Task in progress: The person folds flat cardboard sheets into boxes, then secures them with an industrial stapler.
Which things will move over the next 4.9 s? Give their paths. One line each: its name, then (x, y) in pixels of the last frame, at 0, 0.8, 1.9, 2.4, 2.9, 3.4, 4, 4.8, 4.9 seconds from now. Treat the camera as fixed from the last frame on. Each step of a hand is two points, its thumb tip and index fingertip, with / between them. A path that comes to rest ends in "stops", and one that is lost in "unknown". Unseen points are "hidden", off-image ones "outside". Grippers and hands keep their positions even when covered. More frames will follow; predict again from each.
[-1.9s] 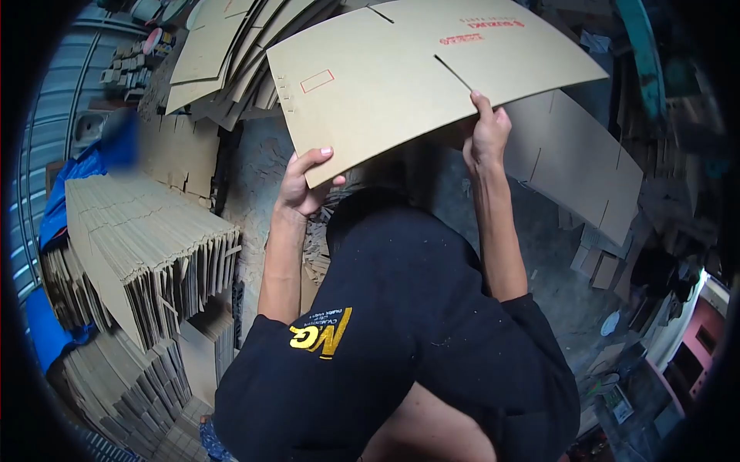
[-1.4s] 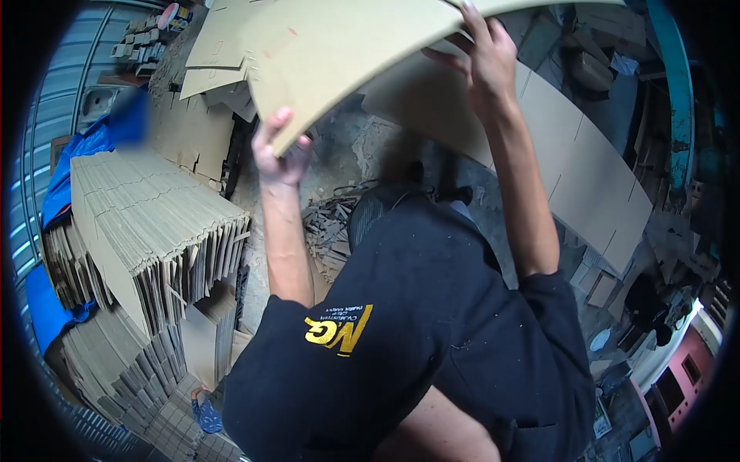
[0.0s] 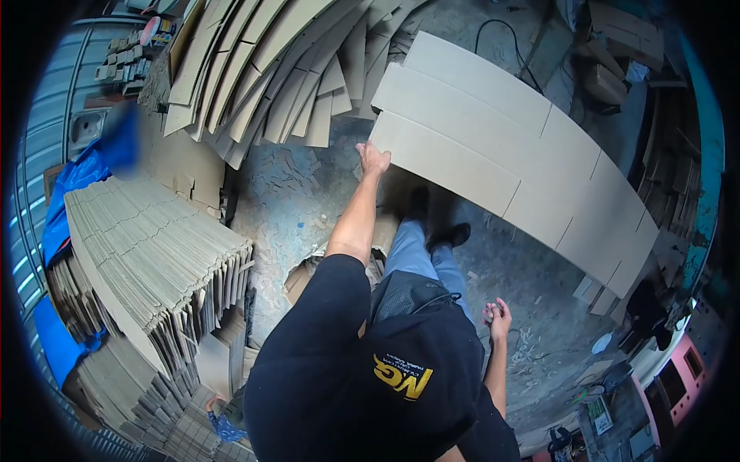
printed brown cardboard box blank: (515, 150) (535, 168) (536, 282) (581, 273) (581, 226) (606, 241) (640, 276) stops
left hand: (389, 152)/(372, 140) (442, 97)/(429, 91) (185, 293)/(141, 206) (533, 287)/(592, 243) (626, 278)/(642, 248) (623, 271)/(634, 231) (652, 347)/(672, 311) (646, 336)/(663, 309) (645, 337)/(664, 312)
right hand: (493, 304)/(496, 297) (492, 285)/(496, 277) (555, 278)/(548, 268) (625, 324)/(629, 324) (619, 318)/(614, 302) (621, 329)/(620, 322) (617, 386)/(621, 380) (618, 380)/(623, 373) (616, 378)/(622, 371)

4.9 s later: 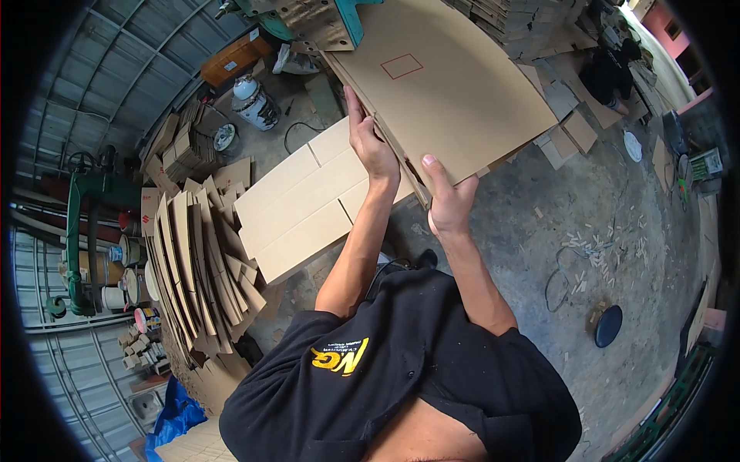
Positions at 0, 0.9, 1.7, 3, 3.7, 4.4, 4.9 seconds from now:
printed brown cardboard box blank: (445, 92) (444, 104) (438, 98) (401, 67) (440, 131) (417, 212) (218, 212)
left hand: (366, 116)/(354, 87) (365, 118)/(352, 87) (367, 117)/(348, 85) (334, 67)/(343, 58) (382, 251)/(386, 247) (359, 251)/(390, 223) (218, 250)/(233, 238)
right hand: (429, 156)/(436, 142) (426, 162)/(436, 146) (425, 156)/(433, 143) (383, 101)/(393, 89) (507, 210)/(518, 186) (411, 290)/(427, 265) (230, 289)/(236, 274)

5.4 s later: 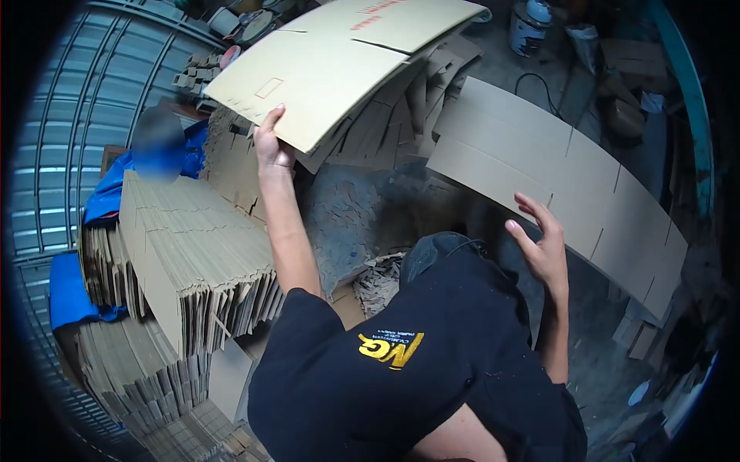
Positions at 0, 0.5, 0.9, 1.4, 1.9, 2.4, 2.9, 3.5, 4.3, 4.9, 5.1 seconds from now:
printed brown cardboard box blank: (335, 58) (448, 76) stops
printed brown cardboard box blank: (555, 179) (555, 179) (512, 109) (490, 114) (526, 141) (594, 205) (661, 330) (647, 308) (647, 256) (651, 289) (665, 297)
left hand: (282, 107)/(281, 94) (427, 158)/(411, 153) (445, 173)/(427, 155) (442, 165)/(429, 160) (486, 127)/(474, 110) (450, 110)/(466, 79) (310, 135)/(341, 79) (512, 158)/(548, 119) (619, 211)/(612, 168) (648, 233)/(648, 194) (680, 269)/(687, 229)
right hand: (510, 225)/(519, 195) (505, 232)/(512, 202) (518, 257)/(529, 241) (501, 248)/(511, 230) (507, 257)/(517, 236) (546, 275)/(554, 255) (590, 288)/(584, 284) (657, 302)/(662, 304) (645, 282)/(637, 272) (669, 327)/(670, 323) (670, 342)/(673, 338)

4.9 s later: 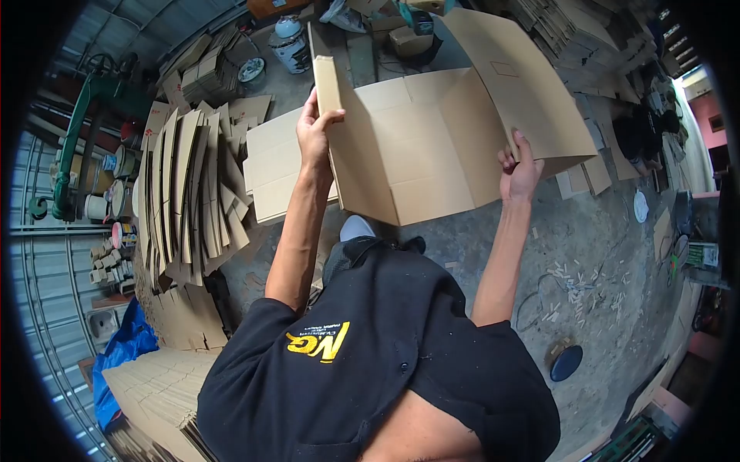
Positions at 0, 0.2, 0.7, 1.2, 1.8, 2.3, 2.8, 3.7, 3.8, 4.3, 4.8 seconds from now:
printed brown cardboard box blank: (445, 133) (485, 118) (506, 87) (497, 85) (495, 88) (497, 90) (498, 94) (498, 87) (497, 85) (499, 97) (487, 78)
left hand: (342, 109)/(326, 84) (405, 83)/(384, 51) (439, 61)/(423, 40) (430, 69)/(422, 41) (429, 75)/(423, 43) (431, 77)/(425, 45) (429, 76)/(423, 44) (431, 71)/(423, 41) (431, 71)/(421, 41) (432, 75)/(418, 41) (411, 27)/(407, 13)
right hand: (518, 133)/(519, 129) (527, 141)/(533, 134) (486, 142)/(500, 123) (476, 134)/(493, 119) (475, 134)/(490, 120) (470, 136)/(487, 120) (471, 136)/(491, 120) (472, 130)/(489, 115) (473, 128)/(490, 113) (469, 139)/(484, 129) (454, 76)/(468, 68)

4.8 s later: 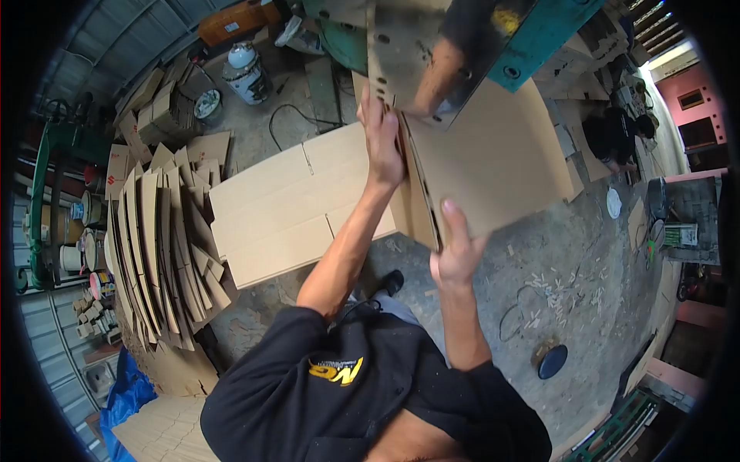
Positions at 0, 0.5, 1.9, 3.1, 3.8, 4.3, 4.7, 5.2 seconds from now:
printed brown cardboard box blank: (474, 156) (467, 150) (490, 316) (102, 281) (118, 271) stops
printed brown cardboard box blank: (312, 202) (312, 202) (312, 202) (312, 202) (301, 204) (291, 206) (298, 202) (297, 210)
left hand: (391, 114)/(384, 84) (392, 105)/(376, 72) (425, 341)/(450, 328) (117, 339)/(117, 332) (248, 277)/(243, 279) (239, 274)/(238, 278) (251, 271)/(245, 273) (241, 273)/(231, 275)
right hand: (448, 201)/(463, 179) (451, 185)/(466, 165) (443, 390)/(469, 368) (217, 370)/(199, 344) (267, 332)/(268, 305) (267, 326)/(264, 301) (273, 328)/(273, 303) (299, 339)/(301, 315)

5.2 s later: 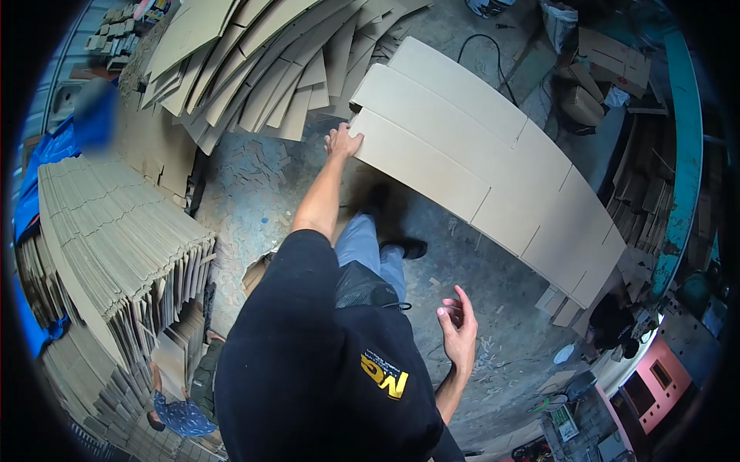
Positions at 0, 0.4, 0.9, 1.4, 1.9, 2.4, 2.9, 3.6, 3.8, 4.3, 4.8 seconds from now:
printed brown cardboard box blank: (491, 167) (504, 177) (508, 180) (442, 201) (474, 205) (525, 215) (559, 227) (601, 257) (604, 252) (601, 252) (595, 252)
left hand: (361, 138)/(342, 127) (405, 111)/(406, 110) (394, 69)/(415, 38) (134, 58)/outside (312, 43)/outside (571, 271)/(602, 247) (593, 279)/(607, 243) (627, 342)/(646, 311) (630, 341)/(648, 312) (624, 331)/(640, 307) (621, 336)/(639, 313)
right hand: (440, 311)/(456, 287) (441, 304)/(462, 280) (463, 311)/(484, 292) (495, 291)/(486, 296) (556, 326)/(553, 320) (578, 342)/(578, 365) (556, 312)/(554, 302) (585, 382)/(594, 375) stops

